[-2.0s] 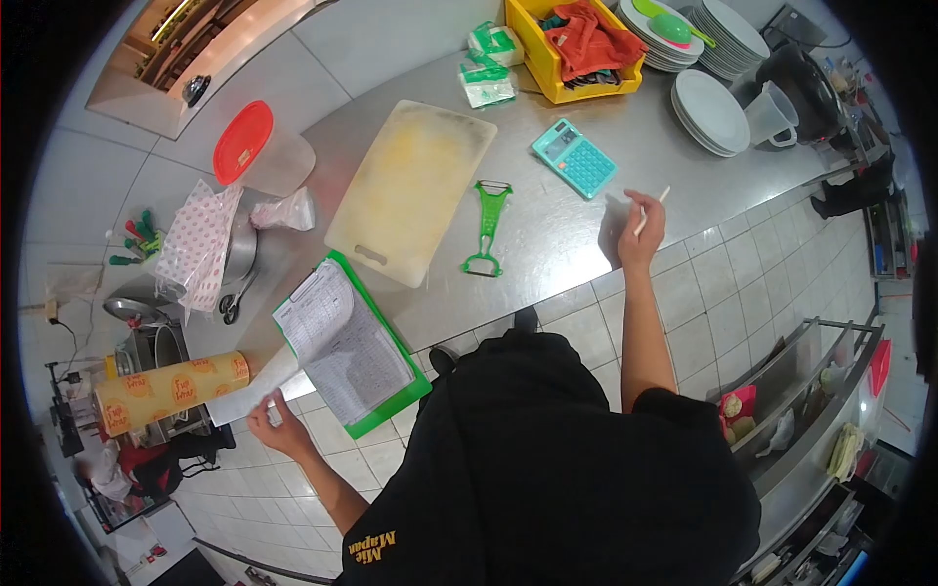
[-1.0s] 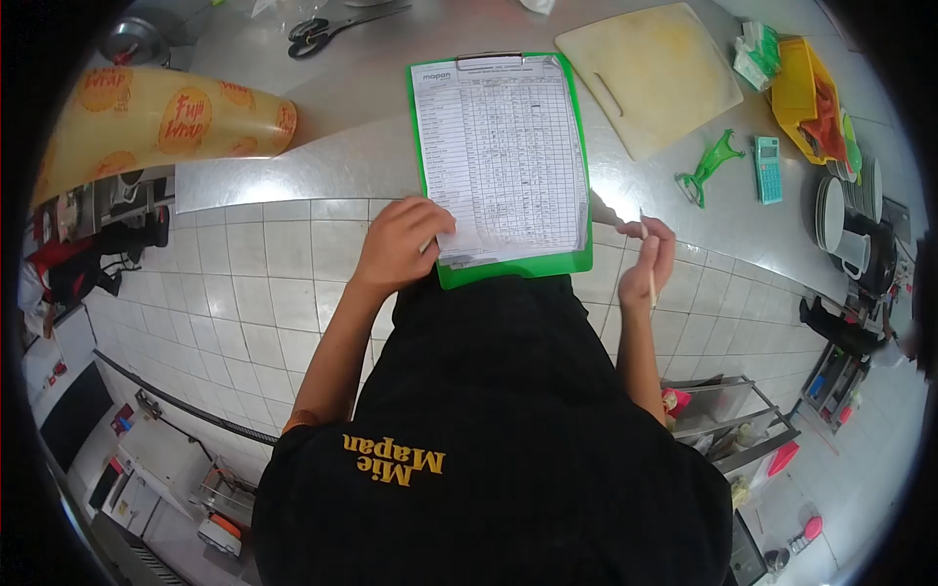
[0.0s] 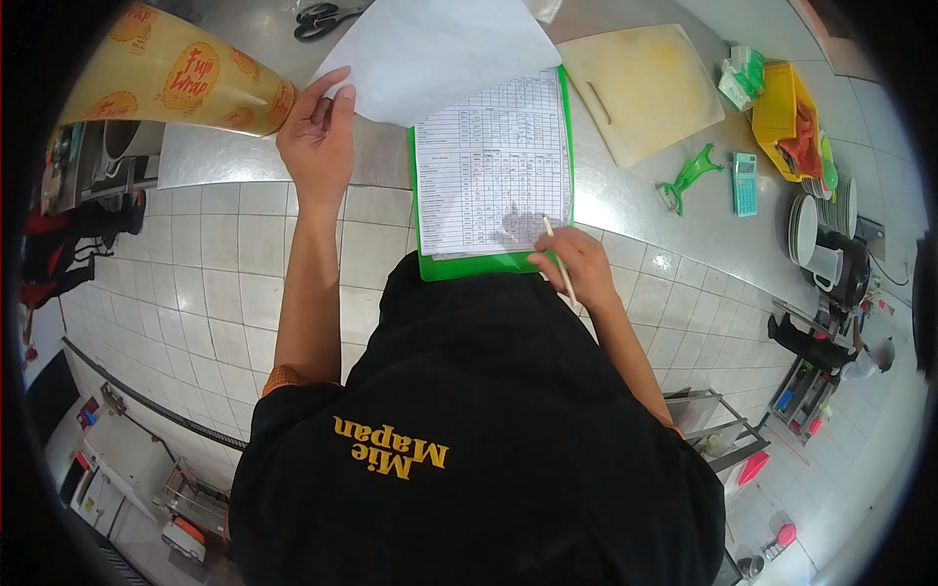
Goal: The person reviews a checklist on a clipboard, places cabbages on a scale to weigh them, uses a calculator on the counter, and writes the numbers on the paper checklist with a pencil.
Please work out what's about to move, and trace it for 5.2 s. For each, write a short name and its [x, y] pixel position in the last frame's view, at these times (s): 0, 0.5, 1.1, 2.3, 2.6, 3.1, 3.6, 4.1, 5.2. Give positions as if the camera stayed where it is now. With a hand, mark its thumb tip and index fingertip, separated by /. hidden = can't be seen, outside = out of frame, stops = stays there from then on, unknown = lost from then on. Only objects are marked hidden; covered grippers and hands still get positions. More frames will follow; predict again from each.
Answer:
white pencil: [560, 261] [595, 181] [583, 175] stops
top checklist sheet: [437, 53] [455, 45] [515, 71] [475, 52] [476, 54] [477, 53] [475, 54] hidden [482, 54]
left hand: [354, 93]/[345, 73] [437, 97]/[369, 42] [437, 111]/[431, 62] [439, 92]/[422, 89] stops
right hand: [540, 256]/[542, 243] [576, 149]/[569, 151] [557, 144]/[567, 149] [559, 147]/[572, 159] stops

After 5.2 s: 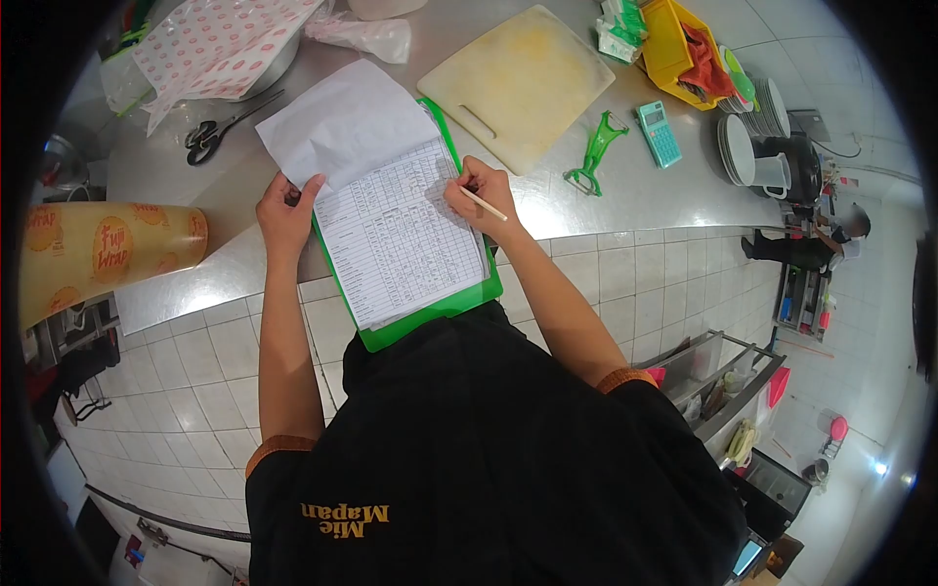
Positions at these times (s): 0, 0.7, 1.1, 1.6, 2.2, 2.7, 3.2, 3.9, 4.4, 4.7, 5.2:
white pencil: [482, 204] [484, 201] [482, 201] [484, 200] [482, 198] [483, 199] [498, 206] [534, 237] stops
left hand: [321, 176]/[306, 175] [320, 177]/[306, 175] [321, 177]/[306, 176] [319, 177]/[306, 176] [320, 177]/[306, 175] [320, 177]/[306, 176] [317, 179]/[305, 175] [310, 175]/[303, 171] [308, 174]/[301, 175] [301, 169]/[296, 171] [297, 172]/[288, 165]
right hand: [449, 184]/[468, 191] [448, 183]/[467, 191] [448, 183]/[464, 191] [449, 182]/[468, 192] [449, 182]/[467, 190] [449, 182]/[469, 191] [461, 176]/[475, 184] [530, 201]/[526, 201] [524, 200]/[528, 200] stops

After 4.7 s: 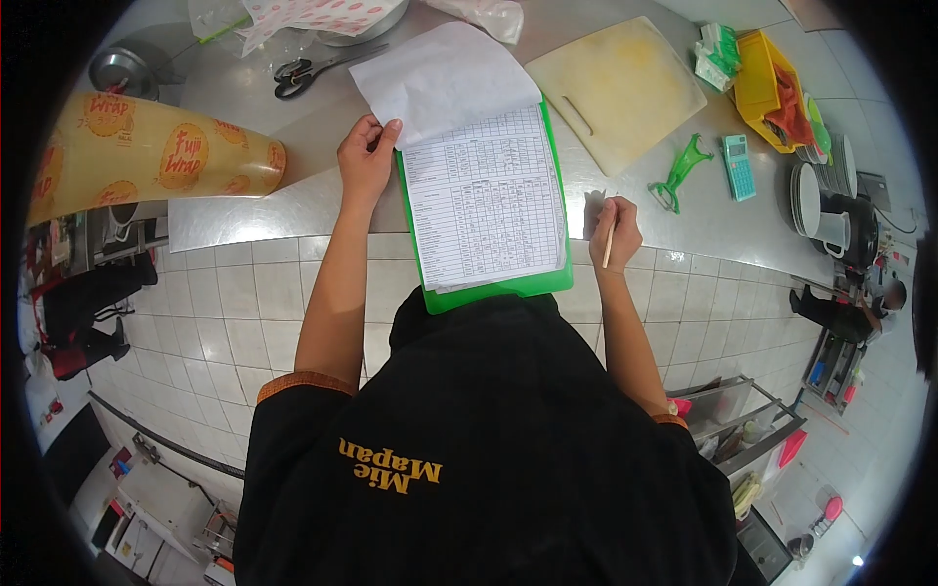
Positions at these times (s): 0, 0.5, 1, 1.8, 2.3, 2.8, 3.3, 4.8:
white pencil: [608, 237] [609, 236] [608, 235] [608, 234] [608, 234] [610, 238] [613, 246] [761, 186]
top checklist sheet: [444, 82] [444, 82] [445, 81] [445, 82] [443, 81] [478, 188] stops
left hand: [399, 120]/[392, 122] [394, 122]/[385, 115] [393, 122]/[382, 113] [393, 123]/[382, 113] [393, 123]/[383, 113] [397, 206]/[418, 211] [423, 199]/[435, 197] [581, 97]/[538, 80]
right hand: [610, 200]/[611, 202] [609, 200]/[610, 202] [608, 200]/[608, 202] [608, 200]/[609, 202] [609, 200]/[610, 202] [609, 201]/[613, 202] [611, 209]/[610, 208] [749, 180]/[776, 170]

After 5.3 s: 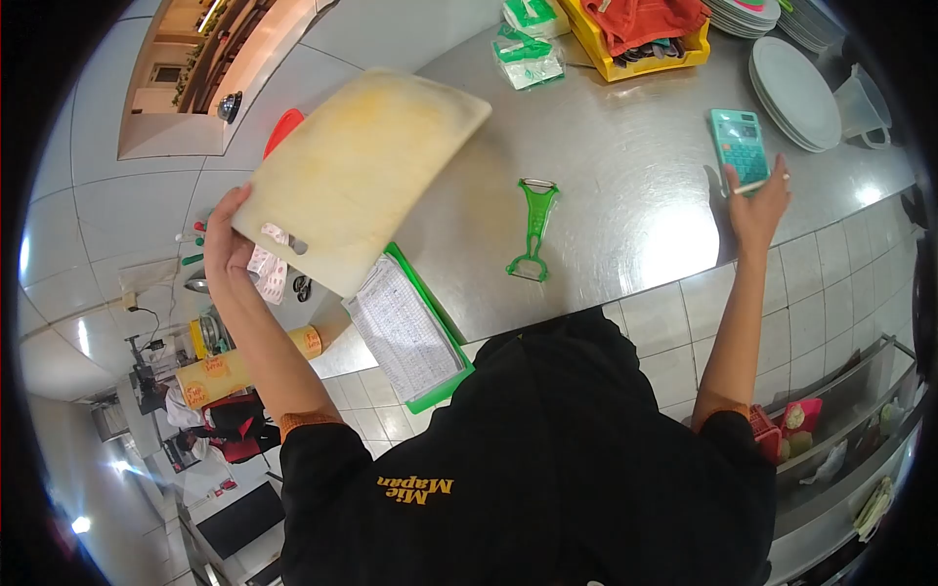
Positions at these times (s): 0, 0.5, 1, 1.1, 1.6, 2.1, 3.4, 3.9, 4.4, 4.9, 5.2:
white pencil: [758, 183] [700, 252] [632, 306] [557, 355] [380, 491] [394, 486] hidden hidden hidden hidden hidden
stained white cutting board: [359, 173] [429, 142] [431, 155] [431, 155] hidden hidden hidden hidden hidden hidden hidden
left hand: [248, 187]/[256, 186] [384, 198]/[389, 213] [382, 280]/[381, 264] [394, 370]/[401, 355] [398, 497]/[410, 474] [448, 487]/[458, 472] [407, 533]/[415, 532] [368, 531]/[373, 530] [361, 535]/[365, 534] [337, 546]/[340, 546] [336, 542]/[339, 541]
right hand: [734, 166]/[780, 155] [689, 220]/[699, 197] [607, 263]/[595, 257] [516, 325]/[519, 318] [378, 499]/[391, 493] [397, 496]/[409, 493] [343, 478]/[345, 470] [331, 470]/[332, 465] [311, 486]/[312, 483] [308, 494]/[310, 492] [301, 502]/[302, 501]

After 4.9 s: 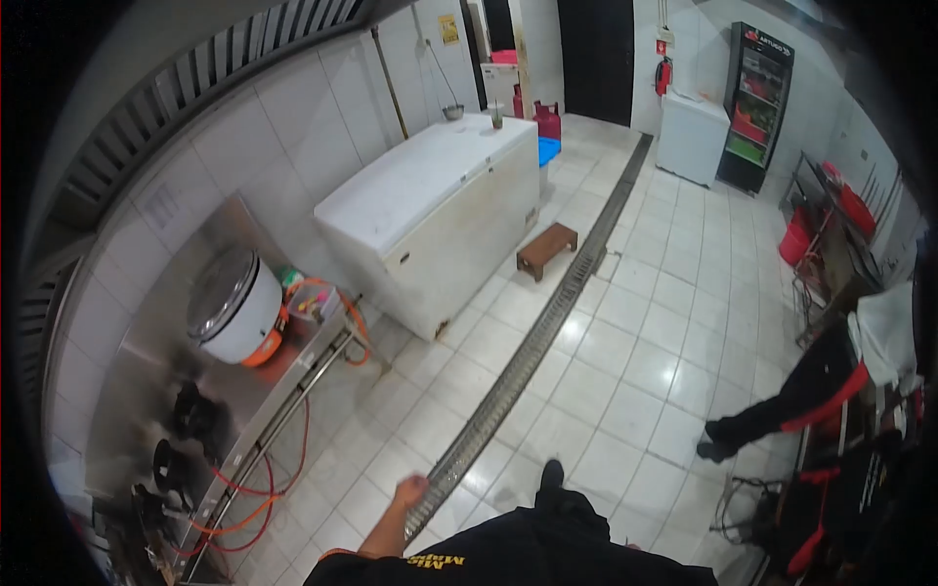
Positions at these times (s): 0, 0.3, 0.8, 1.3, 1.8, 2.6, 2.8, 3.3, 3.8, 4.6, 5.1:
white pencil: hidden hidden [538, 275] hidden hidden hidden [470, 196] [485, 297] [425, 525] hidden hidden
handwritten paper note: hidden [471, 134] [471, 134] [471, 134] [466, 157] [452, 238] [494, 279] [545, 365] [520, 501] outside hidden
left hand: [428, 479]/[424, 479] [444, 482]/[443, 490] [403, 292]/[404, 299] [428, 300]/[423, 301] [482, 270]/[483, 279] [444, 185]/[439, 194] [483, 213]/[482, 223] [537, 306]/[542, 327] [557, 494]/[532, 520] unknown
right hand: [616, 543]/[612, 547] [622, 390]/[620, 394] [535, 277]/[534, 281] [461, 137]/[463, 137] [460, 146]/[462, 144] [449, 167]/[444, 172] [472, 193]/[471, 202] [515, 292]/[512, 312] [460, 511]/[464, 521] unknown

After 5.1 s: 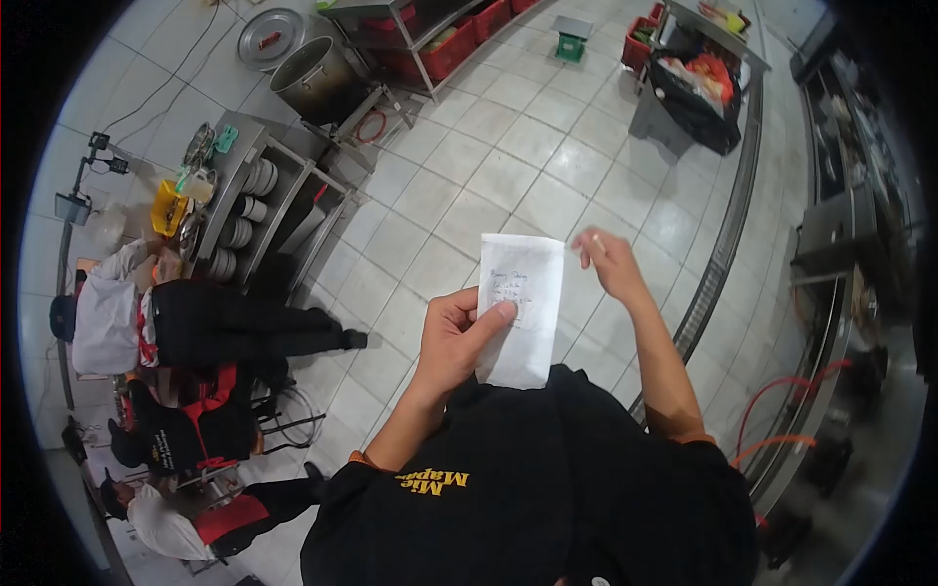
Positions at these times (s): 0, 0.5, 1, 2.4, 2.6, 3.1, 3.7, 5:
white pencil: [598, 243] hidden hidden outside outside outside outside outside
handwritten paper note: [519, 309] [514, 39] outside outside outside outside outside hidden
left hand: [508, 307]/[517, 303] [509, 18]/[514, 22] outside outside outside outside outside [680, 21]/[692, 26]
right hand: [583, 238]/[578, 246] [648, 278]/[645, 292] [644, 107]/[643, 116] outside outside outside outside outside

